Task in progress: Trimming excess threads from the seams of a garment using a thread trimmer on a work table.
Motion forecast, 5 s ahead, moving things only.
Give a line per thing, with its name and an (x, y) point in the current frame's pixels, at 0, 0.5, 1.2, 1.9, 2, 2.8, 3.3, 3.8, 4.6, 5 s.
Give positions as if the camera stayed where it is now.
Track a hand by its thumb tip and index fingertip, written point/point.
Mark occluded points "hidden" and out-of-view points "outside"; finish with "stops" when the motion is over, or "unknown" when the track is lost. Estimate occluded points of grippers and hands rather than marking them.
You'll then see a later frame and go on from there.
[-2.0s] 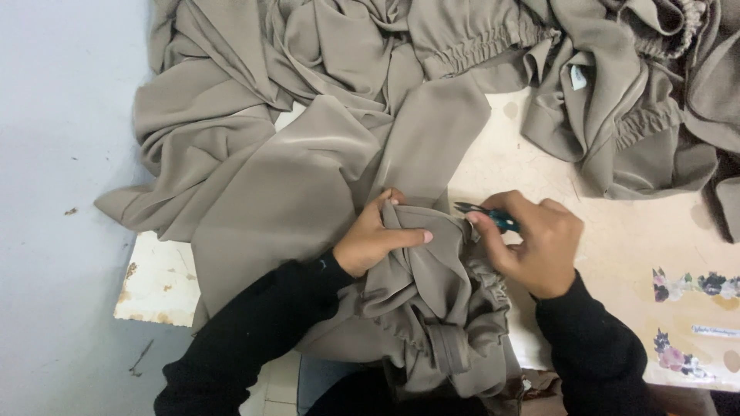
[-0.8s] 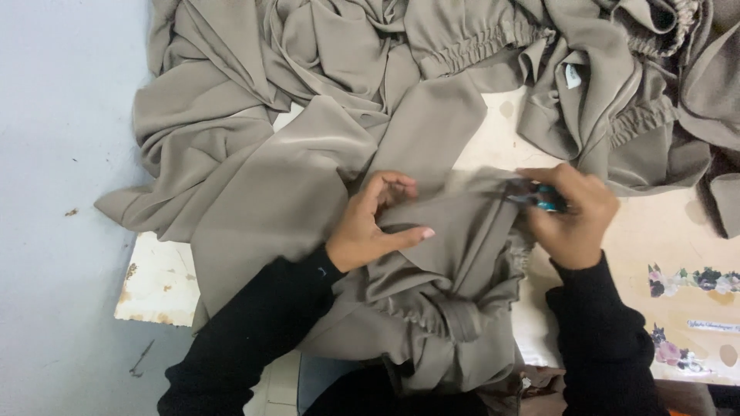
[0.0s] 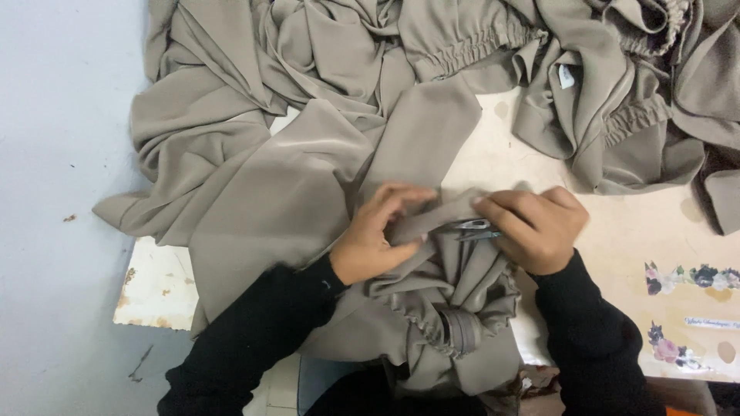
teal and black thread snips: (476, 229) (526, 204) (492, 214) (474, 202) (474, 200) (475, 215) (493, 215) (479, 245) hidden hidden
left hand: (421, 240)/(434, 197) (404, 227)/(408, 183) (412, 224)/(406, 190) (399, 222)/(395, 184) (399, 222)/(394, 184) (414, 233)/(407, 202) (424, 226)/(421, 213) (412, 209)/(422, 201) (405, 212)/(418, 200) (405, 216)/(417, 202)
right hand: (488, 201)/(480, 200) (569, 189)/(549, 186) (460, 212)/(450, 201) (474, 200)/(478, 190) (487, 189)/(481, 189) (446, 226)/(456, 184) (489, 198)/(482, 196) (463, 225)/(463, 214) (469, 220)/(454, 213) (467, 219)/(458, 216)

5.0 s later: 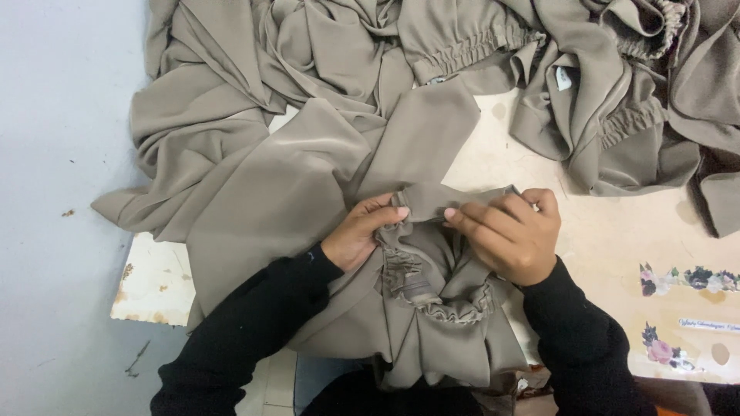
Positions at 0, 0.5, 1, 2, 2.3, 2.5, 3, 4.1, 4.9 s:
teal and black thread snips: hidden (442, 218) (448, 214) (440, 219) (438, 217) (440, 215) (460, 262) (423, 239) (431, 229)
taupe elastic-waist trousers: (435, 298) (429, 299) (431, 298) (428, 302) (428, 303) (430, 303) (419, 299) stops
left hand: (402, 215)/(414, 202) (416, 224)/(419, 197) (422, 232)/(408, 217) (422, 236)/(412, 227) (421, 235)/(416, 227) (423, 238)/(418, 228) (412, 234)/(386, 249) (403, 209)/(382, 237) (407, 211)/(384, 240)
right hand: (462, 217)/(453, 215) (443, 218)/(445, 210) (430, 226)/(436, 207) (427, 222)/(431, 208) (432, 219)/(436, 209) (435, 216)/(437, 207) (421, 263)/(423, 264) (434, 235)/(437, 229) (437, 226)/(440, 223)

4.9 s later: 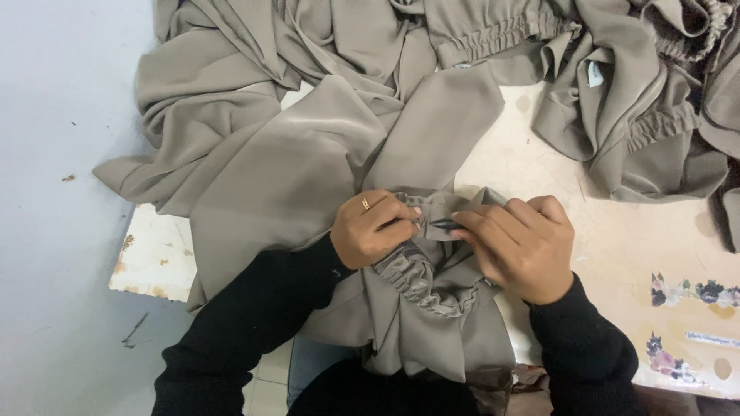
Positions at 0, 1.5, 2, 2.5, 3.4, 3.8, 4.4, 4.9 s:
teal and black thread snips: (449, 225) (502, 231) (527, 207) (507, 202) (583, 188) (603, 167) (478, 225) (614, 198)
taupe elastic-waist trousers: (428, 295) (434, 298) (439, 292) stops
left hand: (425, 205)/(398, 233) (421, 214)/(418, 233) (431, 222)/(420, 223) (429, 202)/(433, 211) (422, 205)/(437, 209) (419, 225)/(433, 183) (423, 253)/(442, 183) (417, 256)/(446, 185)
right hand: (456, 223)/(459, 220) (484, 240)/(484, 209) (498, 210)/(503, 155) (481, 192)/(500, 165) (577, 200)/(578, 159) (607, 148)/(604, 150) (449, 215)/(437, 210) (604, 169)/(630, 153)

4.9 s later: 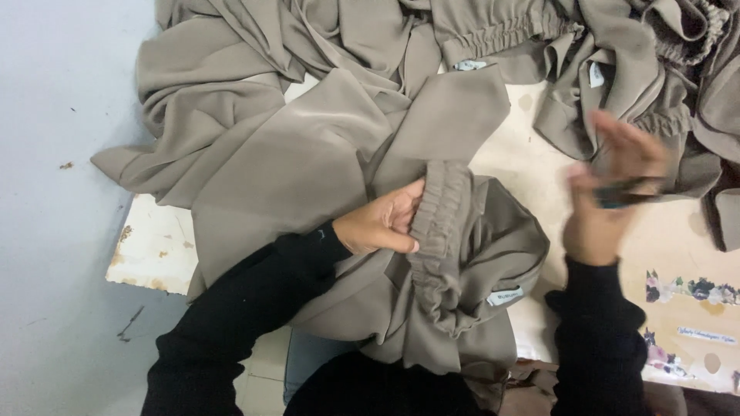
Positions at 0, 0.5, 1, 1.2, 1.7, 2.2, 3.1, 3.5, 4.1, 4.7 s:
teal and black thread snips: (619, 194) (512, 193) (557, 197) (506, 198) (476, 218) (501, 197) (480, 195) (486, 199) (474, 203) (544, 206)
taupe elastic-waist trousers: (445, 283) (448, 285) (445, 272) (440, 266) (444, 272) stops
left hand: (422, 249)/(452, 180) (451, 266)/(440, 194) (409, 214)/(409, 206) (436, 192)/(415, 153) (440, 217)/(419, 186) (431, 216)/(423, 182) (433, 224)/(432, 188) (427, 203)/(429, 173) (427, 206)/(430, 179) (429, 213)/(422, 177)
right hand: (610, 165)/(634, 151) (482, 178)/(495, 168) (536, 165)/(551, 162) (485, 174)/(503, 167) (460, 204)/(451, 194) (480, 202)/(493, 179) (467, 197)/(474, 184) (474, 200)/(481, 189) (469, 203)/(470, 198) (512, 187)/(507, 197)

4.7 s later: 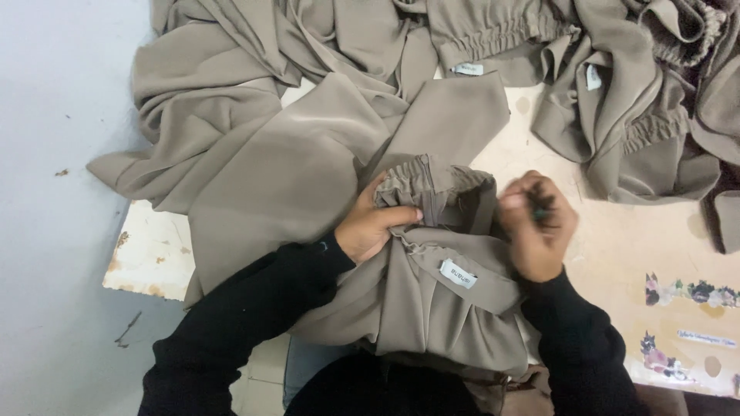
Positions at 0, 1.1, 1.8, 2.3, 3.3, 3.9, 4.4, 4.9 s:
teal and black thread snips: (539, 209) (466, 203) (478, 204) (497, 230) (487, 196) (473, 229) (475, 238) (494, 224)
left hand: (425, 216)/(418, 180) (407, 226)/(399, 181) (415, 226)/(408, 181) (421, 222)/(403, 173) (432, 213)/(403, 180) (430, 218)/(405, 188) (432, 216)/(404, 187) (423, 205)/(398, 180)
right hand: (506, 190)/(502, 200) (461, 204)/(465, 194) (462, 203)/(473, 187) (466, 234)/(465, 236) (466, 202)/(480, 181) (446, 222)/(448, 205) (451, 220)/(443, 204) (462, 218)/(456, 213)

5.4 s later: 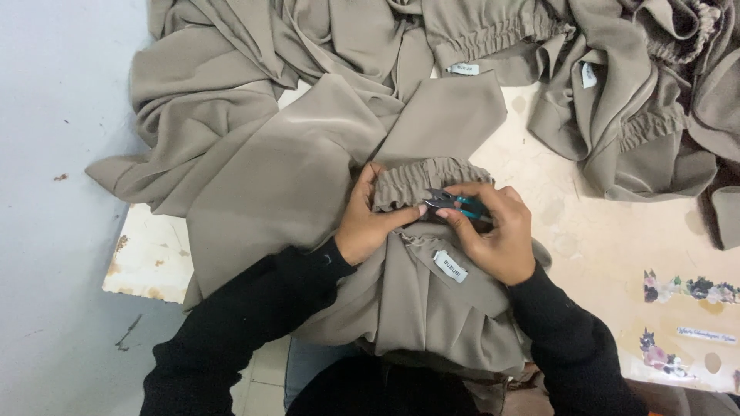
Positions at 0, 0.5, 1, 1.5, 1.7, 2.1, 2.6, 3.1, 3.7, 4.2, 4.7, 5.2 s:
teal and black thread snips: (457, 205) (456, 203) (456, 202) (444, 230) (496, 225) (470, 198) (474, 209) (468, 216) (461, 198) (457, 198) (451, 201) (458, 236)
left hand: (422, 208)/(396, 183) (422, 210)/(395, 184) (416, 213)/(396, 187) (427, 220)/(406, 191) (424, 217)/(404, 189) (423, 213)/(402, 188) (415, 227)/(400, 207) (423, 208)/(397, 197) (422, 203)/(395, 190) (421, 209)/(399, 193) (429, 214)/(399, 193) (425, 201)/(402, 185)
right hand: (439, 209)/(448, 192) (441, 201)/(454, 203) (441, 204)/(456, 198) (440, 219)/(431, 206) (459, 218)/(458, 217) (458, 199)/(467, 191) (448, 198)/(450, 196) (443, 214)/(438, 214) (451, 203)/(456, 187) (449, 204)/(452, 189) (450, 201)/(449, 192) (447, 218)/(436, 214)

